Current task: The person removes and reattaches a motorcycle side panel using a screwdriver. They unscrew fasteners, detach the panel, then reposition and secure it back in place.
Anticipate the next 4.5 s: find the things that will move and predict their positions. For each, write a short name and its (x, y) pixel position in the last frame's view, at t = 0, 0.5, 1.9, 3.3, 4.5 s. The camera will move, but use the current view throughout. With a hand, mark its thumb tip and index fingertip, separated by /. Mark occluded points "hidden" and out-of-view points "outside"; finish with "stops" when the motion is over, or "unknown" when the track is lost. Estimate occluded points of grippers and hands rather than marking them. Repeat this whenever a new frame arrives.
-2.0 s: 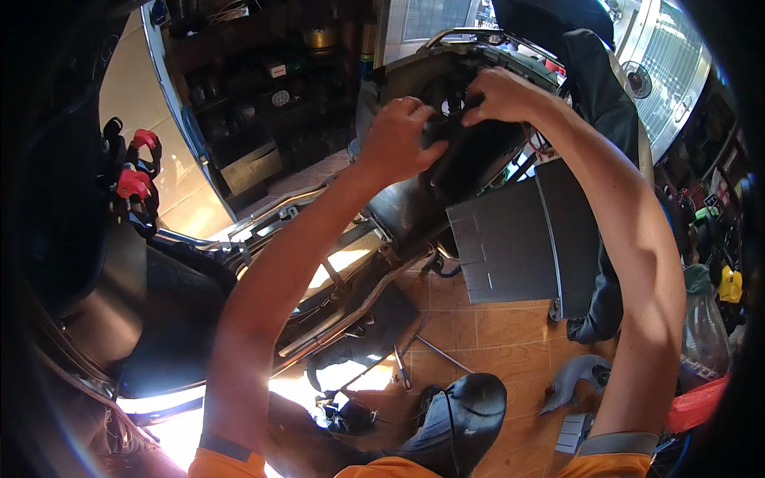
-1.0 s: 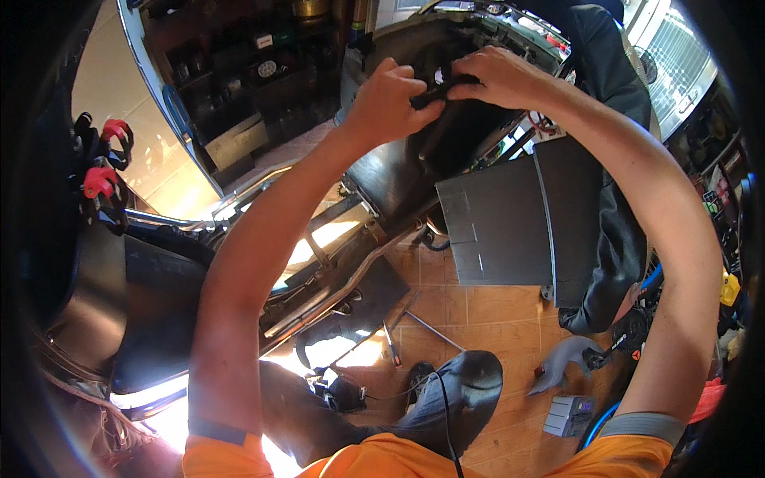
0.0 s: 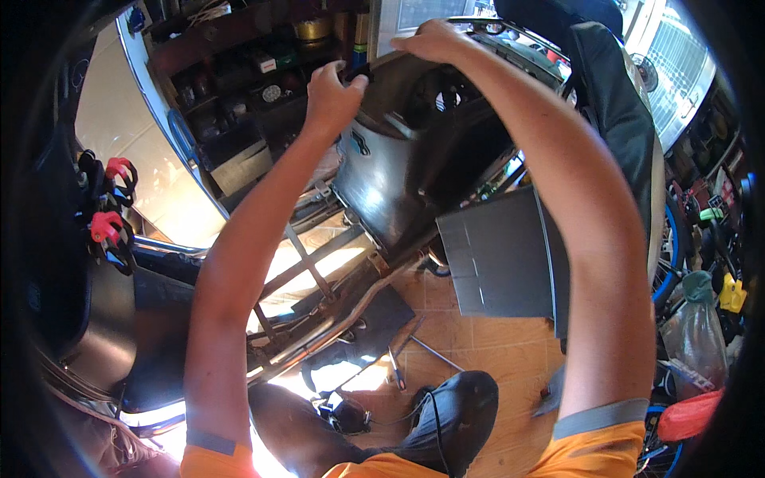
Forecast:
curved black plastic body panel: (380, 173) (384, 171) (380, 170) (380, 175) (389, 200)
left hand: (370, 75)/(359, 70) (352, 81)/(357, 74) (367, 73)/(356, 68) (368, 88)/(356, 103) (416, 174)/(400, 100)
right hand: (382, 45)/(415, 45) (358, 72)/(358, 72) (364, 53)/(379, 45) (394, 147)/(419, 122) (448, 112)/(442, 85)

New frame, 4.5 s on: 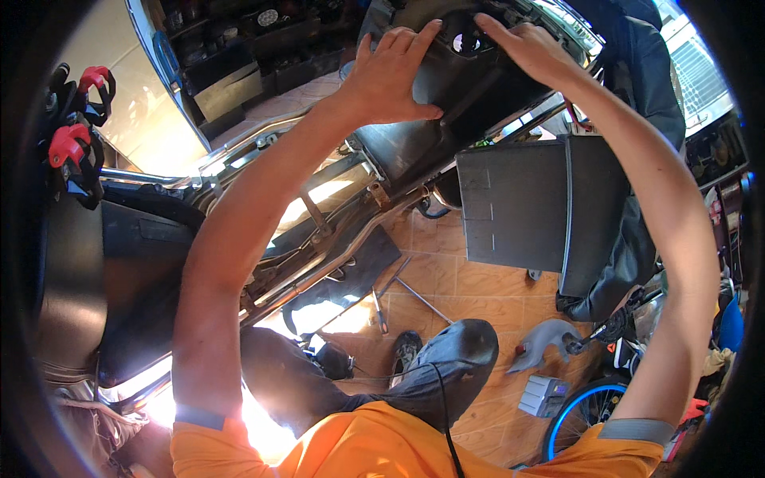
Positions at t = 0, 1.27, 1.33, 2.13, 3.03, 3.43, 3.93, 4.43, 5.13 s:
curved black plastic body panel: (404, 129) (397, 104) (397, 104) (392, 118) (364, 96) (358, 105) (355, 108) (363, 103) (376, 95)
left hand: (435, 106)/(434, 28) (362, 21)/(363, 44) (364, 26)/(366, 43) (346, 24)/(347, 27) (344, 18)/(329, 33) (350, 22)/(331, 25) (342, 14)/(342, 23) (373, 10)/(361, 12) (406, 8)/(386, 11)
right hand: (480, 52)/(476, 25) outside outside outside/(424, 2) (432, 14)/(430, 10) (392, 73)/(378, 73) (378, 69)/(373, 64) (384, 73)/(380, 68) (391, 75)/(390, 70)

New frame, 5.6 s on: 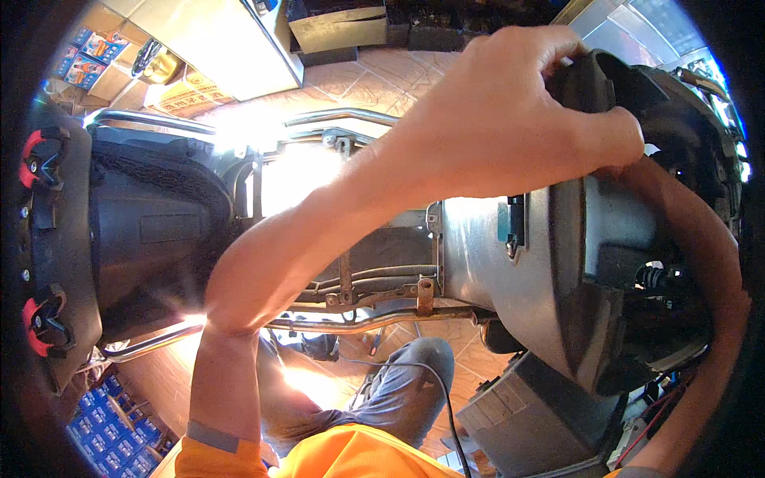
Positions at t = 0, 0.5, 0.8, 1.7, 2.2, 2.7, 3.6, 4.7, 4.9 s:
curved black plastic body panel: (526, 245) (481, 225) (465, 215) (427, 193) (511, 223) (556, 237) (571, 238) (513, 284) (499, 278)
left hand: (622, 139)/(578, 104) (624, 127)/(587, 76) (604, 106)/(559, 57) (432, 116)/(444, 127) (464, 130)/(472, 131) (488, 135)/(480, 111) (504, 133)/(514, 115) (549, 293)/(645, 204) (557, 295)/(641, 200)
right hand: (550, 145)/(545, 126) (540, 139)/(532, 129) (531, 141)/(540, 138) (531, 137)/(541, 132) (542, 151)/(553, 146) (614, 193)/(614, 179) (649, 220)/(649, 208) (689, 272)/(695, 276) (688, 329)/(695, 326)

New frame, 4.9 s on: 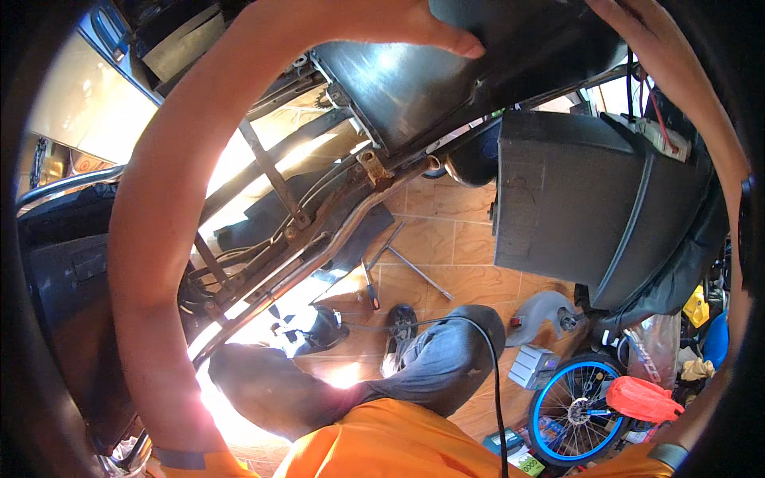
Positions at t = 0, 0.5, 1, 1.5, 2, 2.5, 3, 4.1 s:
curved black plastic body panel: (412, 69) (406, 64) (392, 69) (404, 27) outside outside outside (348, 37)
left hand: (468, 44)/outside (454, 39)/outside (416, 39)/outside (406, 63)/outside (404, 86)/outside (362, 87)/(354, 7) outside/(349, 1) outside
right hand: outside/(602, 16) (581, 18)/(589, 6) (580, 19)/(588, 6) outside outside outside outside outside

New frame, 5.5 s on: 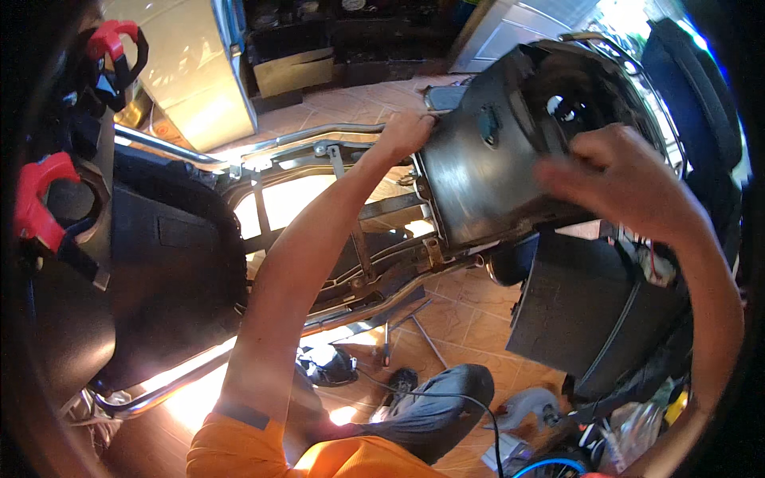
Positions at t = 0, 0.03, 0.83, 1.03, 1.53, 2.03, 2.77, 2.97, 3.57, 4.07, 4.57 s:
curved black plastic body panel: (484, 161) (485, 159) (472, 161) (442, 139) (467, 153) (426, 125) (417, 151) (438, 128) (455, 211) (347, 207) (364, 187)
left hand: (427, 123)/(429, 123) (427, 121)/(428, 123) (430, 112)/(417, 113) (429, 108)/(413, 115) (424, 108)/(433, 91) (412, 119)/(412, 101) (396, 160)/(390, 150) (439, 95)/(435, 100) outside (343, 105)/(323, 44) (284, 165)/(266, 97)
right hand: (550, 171)/(577, 167) (546, 174)/(574, 170) (545, 162)/(588, 142) (543, 164)/(600, 144) (555, 165)/(595, 150) (455, 198)/(490, 205) (379, 272)/(414, 226) (507, 215)/(565, 172) (464, 216)/(476, 190) (330, 261)/(345, 242) (286, 283)/(300, 280)

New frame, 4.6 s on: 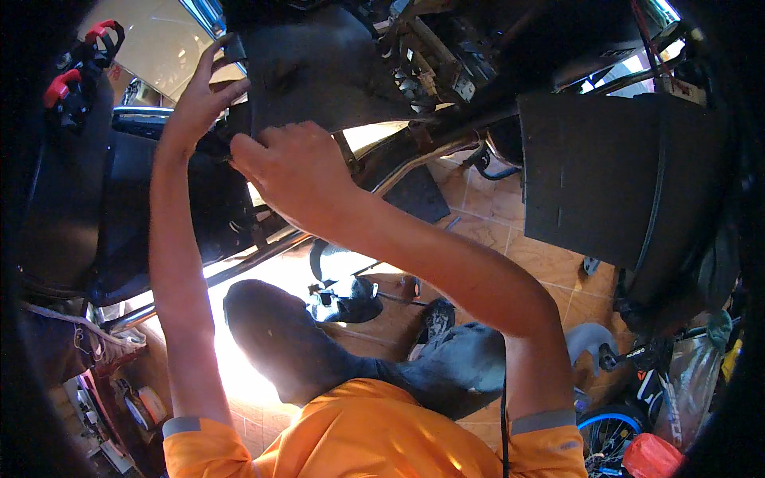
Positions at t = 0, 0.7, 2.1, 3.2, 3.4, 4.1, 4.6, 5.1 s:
curved black plastic body panel: (317, 74) (316, 101) (322, 122) (328, 121) (330, 115) (337, 112) (334, 113) (321, 114)
left hand: (248, 79)/(227, 39) (267, 143)/(248, 105) (386, 57)/(387, 47) (411, 36)/(410, 29) (403, 43)/(399, 40) (416, 31)/(411, 46) (398, 20)/(400, 33) (402, 10)/(405, 3)
right hand: (246, 166)/(255, 158) (274, 207)/(265, 194) (278, 247)/(264, 209) (280, 246)/(264, 210) (279, 243)/(263, 208) (274, 240)/(262, 205) (275, 239)/(263, 205) (282, 244)/(269, 210)

